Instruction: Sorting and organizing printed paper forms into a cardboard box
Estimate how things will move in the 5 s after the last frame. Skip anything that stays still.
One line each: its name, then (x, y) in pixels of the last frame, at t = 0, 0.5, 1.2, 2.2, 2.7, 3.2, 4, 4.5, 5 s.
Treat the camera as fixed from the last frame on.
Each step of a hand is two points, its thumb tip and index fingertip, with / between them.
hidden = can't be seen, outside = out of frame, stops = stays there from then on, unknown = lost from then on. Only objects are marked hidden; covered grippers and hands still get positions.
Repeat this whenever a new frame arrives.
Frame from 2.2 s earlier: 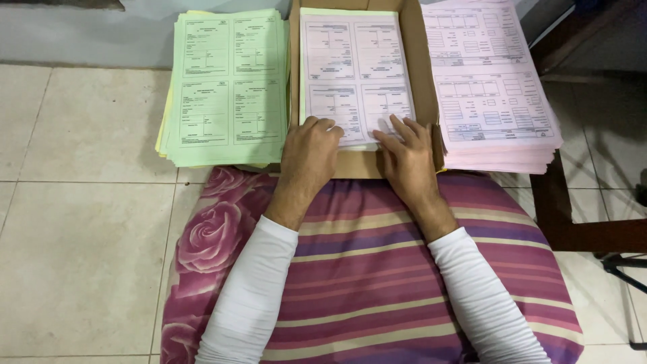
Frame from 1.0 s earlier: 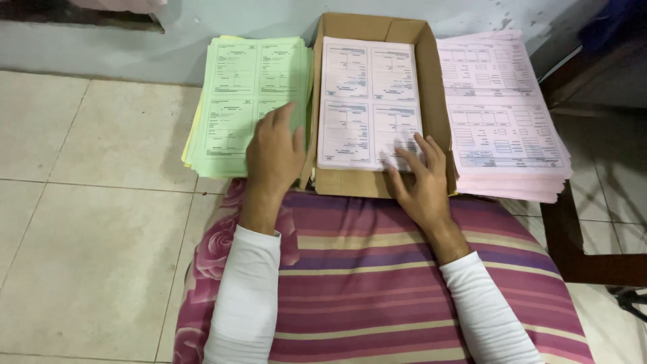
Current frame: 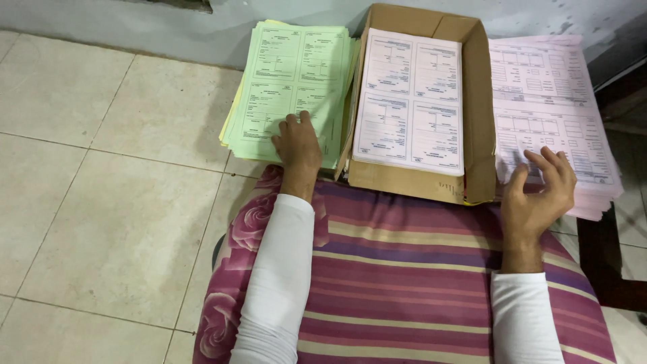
green four-panel form: (295, 85) (312, 56) (419, 88) (417, 94) (419, 94) (419, 94) (419, 94) hidden hidden
pink two-panel form: (546, 105) (546, 105) (546, 105) (546, 105) (548, 106) (556, 105) (420, 101) (416, 95) (416, 96)
left hand: (307, 143)/(305, 115) (291, 82)/(293, 77) (428, 168)/(438, 163) (411, 168)/(418, 153) (410, 167)/(416, 153) (423, 163)/(435, 128) (377, 152)/(375, 141) (384, 177)/(372, 145) (384, 166)/(375, 141)
right hand: (527, 165)/(529, 152) (518, 166)/(528, 151) (498, 166)/(521, 149) (495, 168)/(518, 150) (527, 183)/(541, 149) (547, 165)/(550, 150) (455, 168)/(447, 158) (440, 170)/(443, 149) (433, 170)/(441, 144)

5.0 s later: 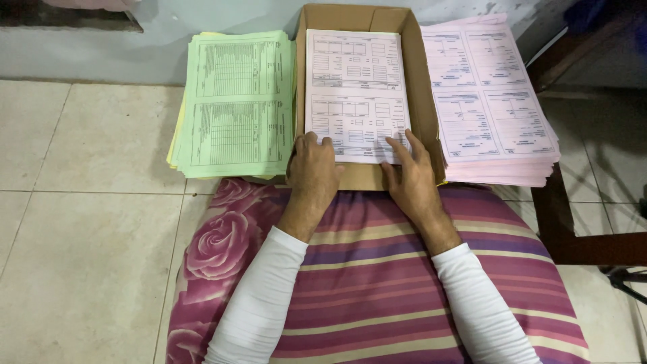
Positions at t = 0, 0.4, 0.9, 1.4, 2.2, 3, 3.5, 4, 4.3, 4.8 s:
green form with dense tables: (239, 99) (239, 99) (239, 99) (239, 99) (232, 103) (346, 98) (357, 105) (359, 95) stops
left hand: (337, 167)/(324, 144) (336, 166)/(325, 144) (336, 164)/(325, 147) (278, 119)/(271, 100) (257, 158)/(245, 126) (379, 150)/(384, 144) (356, 163)/(367, 148) (348, 175)/(336, 135) (336, 165)/(325, 135) (336, 163)/(319, 146)
right hand: (384, 165)/(387, 138) (384, 166)/(391, 134) (384, 164)/(389, 138) (387, 165)/(385, 146) (389, 169)/(386, 153) (398, 160)/(423, 135) (409, 161)/(400, 149) (389, 169)/(391, 147) (384, 169)/(386, 149) (386, 171)/(386, 151)

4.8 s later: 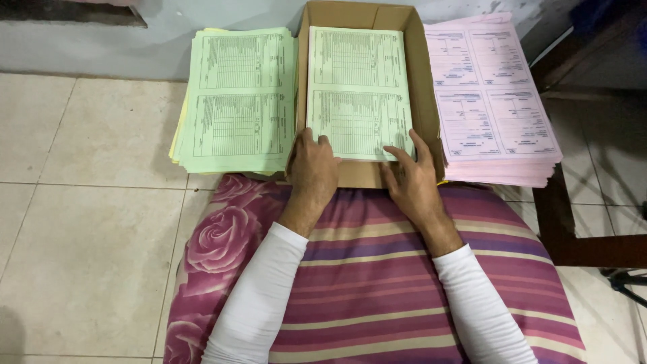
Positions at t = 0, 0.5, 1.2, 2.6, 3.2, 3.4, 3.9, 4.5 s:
pink four-panel form: (483, 88) (483, 88) (497, 93) (491, 110) (405, 86) (396, 91) (359, 99) (359, 98)
left hand: (337, 159)/(320, 142) (347, 161)/(326, 136) (352, 165)/(336, 140) (337, 160)/(324, 139) (342, 154)/(344, 100) (337, 151)/(346, 142) (313, 163)/(320, 158) (335, 171)/(332, 139)
right hand: (386, 168)/(387, 148) (398, 158)/(394, 141) (487, 171)/(489, 152) (517, 161)/(521, 155) (396, 152)/(389, 142) (370, 149)/(365, 141) (382, 160)/(374, 145) (370, 169)/(385, 134)

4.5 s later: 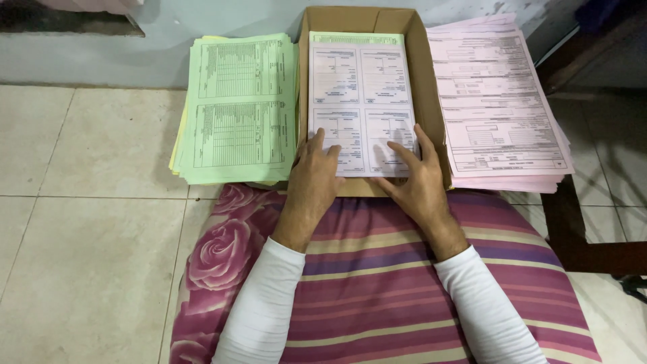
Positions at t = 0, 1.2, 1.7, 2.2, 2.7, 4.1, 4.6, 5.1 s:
green form with dense tables: (242, 100) (242, 100) (238, 101) (238, 100) (331, 86) (362, 97) stops
left hand: (339, 181)/(336, 149) (307, 119)/(308, 98) (287, 162)/(238, 134) (230, 149)/(234, 131) (358, 143)/(369, 127) (345, 171)/(329, 149) (341, 170)/(331, 148) (348, 171)/(333, 146)
right hand: (375, 178)/(390, 143) (373, 168)/(388, 138) (377, 169)/(385, 143) (379, 174)/(384, 151) (385, 171)/(404, 136) (391, 168)/(403, 131) (403, 165)/(400, 141) (470, 187)/(475, 152)

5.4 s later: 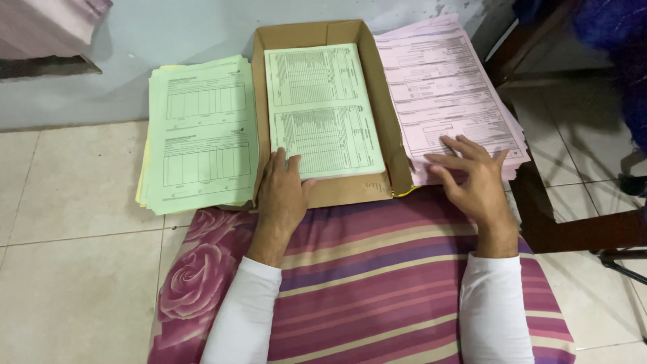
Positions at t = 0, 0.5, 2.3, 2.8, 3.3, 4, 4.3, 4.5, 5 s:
pink form with black text rows: (447, 100) (437, 95) (315, 107) stops
left hand: (312, 180)/(296, 157) (315, 179)/(295, 157) (317, 181)/(303, 151) (311, 181)/(306, 157) (309, 179)/(302, 155) (308, 182)/(302, 158) (306, 164)/(301, 140) (243, 148)/(232, 122) (253, 183)/(209, 158)
right hand: (434, 167)/(431, 159) (439, 149)/(436, 140) (357, 196)/(377, 205) unknown

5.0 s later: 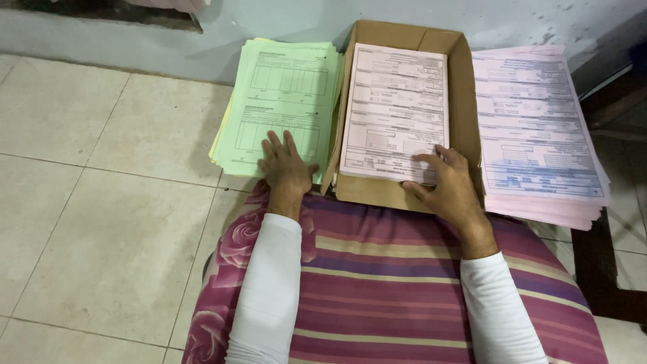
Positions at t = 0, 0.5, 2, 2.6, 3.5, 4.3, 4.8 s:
green form with two column grids: (283, 101) (283, 103) (301, 82) (403, 105) stops
left hand: (319, 165)/(285, 133) (319, 166)/(290, 130) (283, 109)/(283, 95) (400, 171)/(412, 137) (389, 181)/(383, 148) (381, 174)/(375, 145) (386, 177)/(378, 150)
right hand: (405, 187)/(414, 158) (405, 186)/(414, 158) (408, 182)/(415, 158) (440, 158)/(435, 150) (419, 166)/(436, 134) (422, 172)/(432, 140) (496, 177)/(518, 145)

